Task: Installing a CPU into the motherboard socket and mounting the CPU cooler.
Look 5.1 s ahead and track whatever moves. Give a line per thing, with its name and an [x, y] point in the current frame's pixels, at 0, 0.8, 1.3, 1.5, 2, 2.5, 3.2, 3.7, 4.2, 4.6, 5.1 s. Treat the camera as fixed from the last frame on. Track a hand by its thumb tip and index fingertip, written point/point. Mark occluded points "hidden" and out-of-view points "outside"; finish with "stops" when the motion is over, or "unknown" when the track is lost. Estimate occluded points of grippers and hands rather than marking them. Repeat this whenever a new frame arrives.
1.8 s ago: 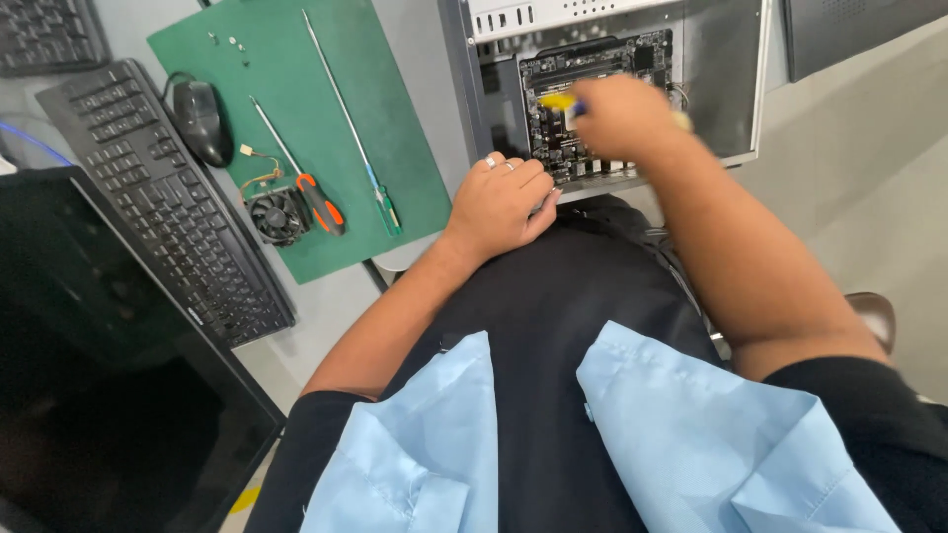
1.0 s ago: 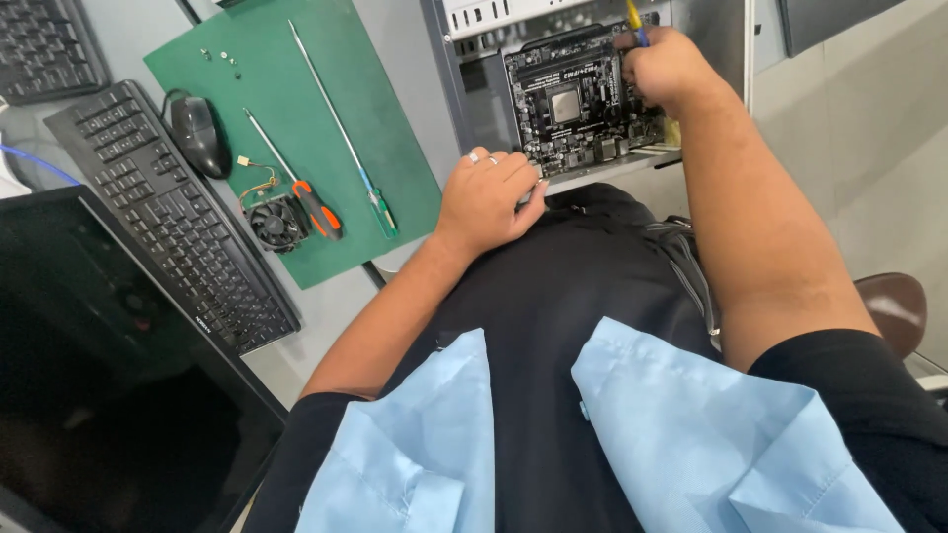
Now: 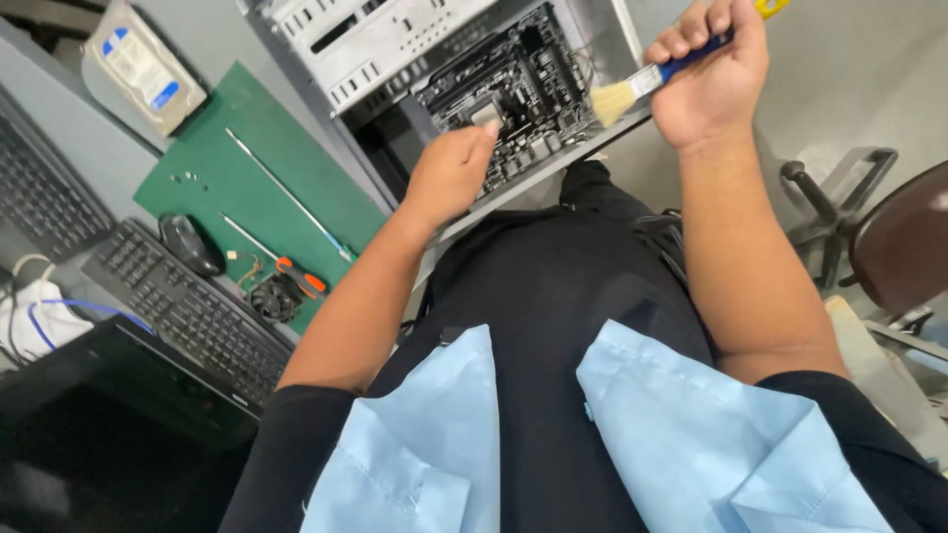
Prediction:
blue and yellow paintbrush: [678, 61] [716, 107] [710, 103] [710, 102] [705, 95] [710, 99] [704, 98] [703, 96] [702, 94] [726, 90] [592, 109]
left hand: [494, 125]/[466, 163] [538, 115]/[538, 120] [540, 111]/[537, 118] [541, 112]/[536, 119] [521, 123]/[531, 127] [510, 134]/[516, 142] [507, 144]/[537, 122] [505, 146]/[537, 119] [503, 141]/[532, 127] [501, 147]/[538, 126] [506, 145]/[509, 147]
right hand: [733, 2]/[719, 34] [770, 57]/[751, 94] [756, 44]/[741, 83] [754, 41]/[740, 81] [749, 34]/[734, 74] [749, 40]/[737, 78] [742, 39]/[728, 77] [738, 38]/[727, 74] [734, 37]/[722, 72] [786, 23]/[743, 64] [588, 100]/[585, 115]

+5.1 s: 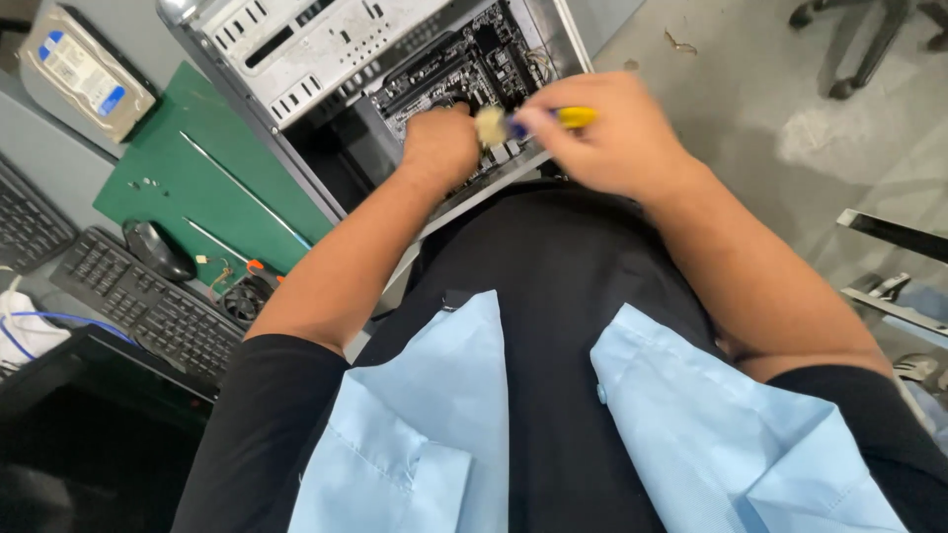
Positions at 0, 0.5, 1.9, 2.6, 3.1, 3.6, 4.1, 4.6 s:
blue and yellow paintbrush: [530, 121] [523, 81] [434, 127] outside outside outside outside outside
CPU cooler with black fan and heatsink: [246, 298] [246, 298] [246, 298] [201, 311] [203, 279] [311, 157] [395, 184] [405, 176]
left hand: [462, 142]/[466, 143] [437, 207]/[416, 226] [225, 276]/[184, 285] [191, 308]/[176, 313] [148, 321]/[197, 262] [251, 187]/[327, 112] [364, 189]/[409, 148] [406, 174]/[390, 167]
right hand: [524, 114]/[525, 126] [508, 87]/[540, 92] [417, 116]/[425, 129] outside outside outside outside [475, 164]/[439, 133]

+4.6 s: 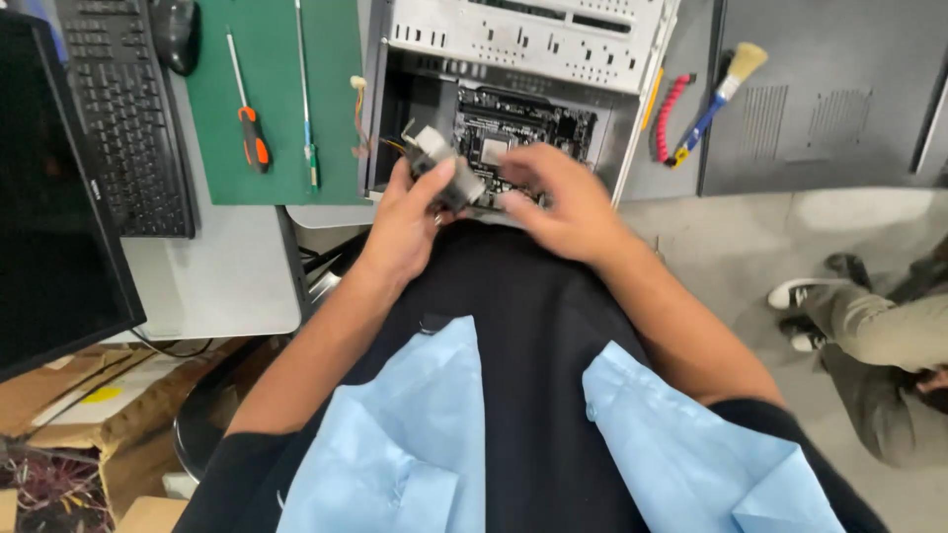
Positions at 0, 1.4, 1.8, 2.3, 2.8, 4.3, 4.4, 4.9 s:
CPU cooler with black fan and heatsink: [441, 167] [544, 182] [508, 181] [508, 169] [512, 179] [492, 160] [491, 145] [484, 142]
left hand: [450, 165]/[439, 152] [482, 129]/[487, 143] [498, 131]/[486, 143] [477, 128]/[490, 121] [483, 108]/[477, 126] [473, 146]/[475, 145] [474, 124]/[473, 128] [462, 133]/[464, 143]
right hand: [502, 199]/[497, 160] [564, 199]/[573, 166] [523, 196]/[541, 152] [537, 183]/[547, 157] [526, 196]/[541, 163] [511, 164]/[528, 144] [513, 155]/[526, 148] [499, 142]/[513, 142]

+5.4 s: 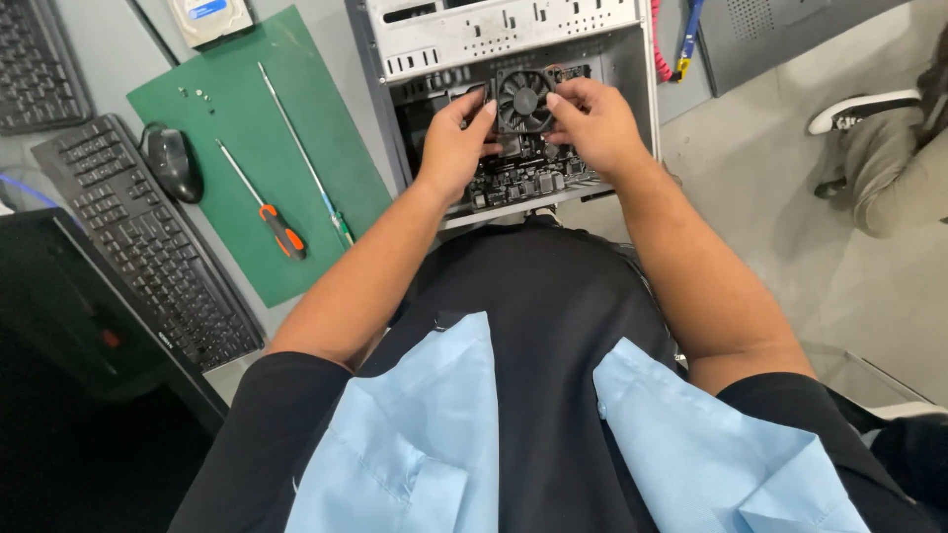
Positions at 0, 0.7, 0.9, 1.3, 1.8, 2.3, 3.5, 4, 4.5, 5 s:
CPU cooler with black fan and heatsink: [523, 101] [519, 121] [514, 122] [514, 119] [513, 124] [512, 133] [509, 138] stops
left hand: [492, 103]/[496, 87] [505, 126]/[494, 127] [497, 129]/[497, 131] [498, 138]/[488, 121] [502, 143]/[477, 119] [497, 145]/[475, 128] [484, 145]/[480, 143] [479, 149]/[467, 148] [485, 145]/[472, 158] [485, 148]/[474, 140]
right hand: [550, 99]/[545, 99] [539, 122]/[544, 119] [540, 114]/[543, 115] [552, 125]/[544, 119] [553, 128]/[541, 125] [552, 134]/[539, 128] [559, 129]/[538, 128] [553, 138]/[543, 137] stops

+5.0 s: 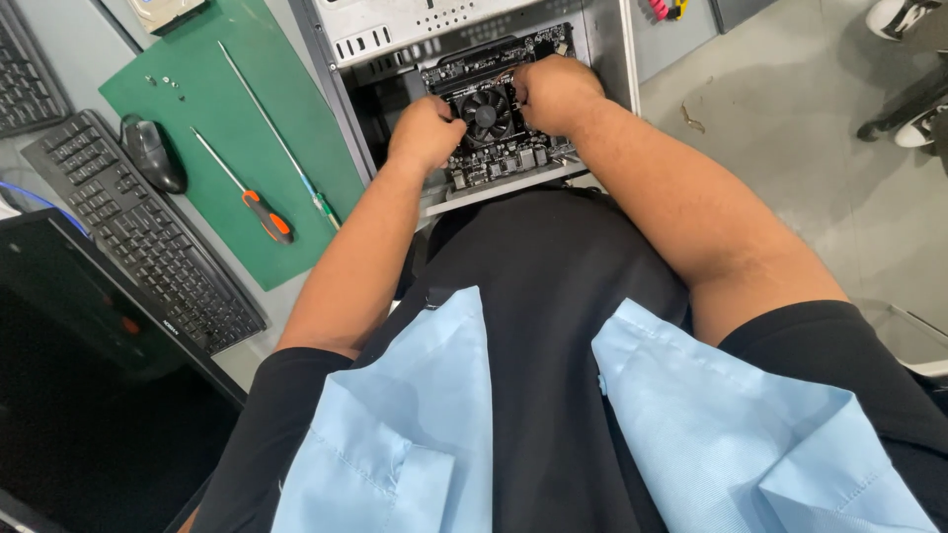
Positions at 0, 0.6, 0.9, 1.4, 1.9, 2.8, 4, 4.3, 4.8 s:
left hand: [455, 124]/[447, 113] [451, 121]/[455, 125] [449, 125]/[455, 130] [442, 143]/[444, 122] [448, 129]/[451, 122] [444, 117]/[448, 135] [457, 124]/[449, 138] [454, 122]/[457, 136] [449, 120]/[453, 132]

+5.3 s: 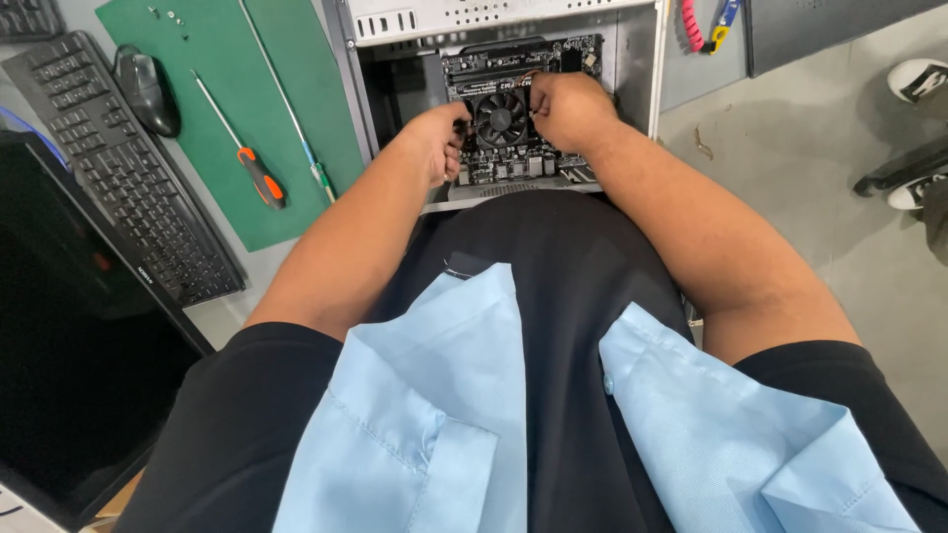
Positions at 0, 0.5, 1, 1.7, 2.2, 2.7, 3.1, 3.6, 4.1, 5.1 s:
left hand: [467, 119]/[455, 132] [467, 119]/[467, 136] [462, 119]/[466, 124] [469, 121]/[466, 140] [463, 114]/[461, 130] [472, 144]/[463, 129] [465, 115]/[455, 133] [465, 127]/[456, 131] [459, 124]/[463, 128] [462, 116]/[461, 129]

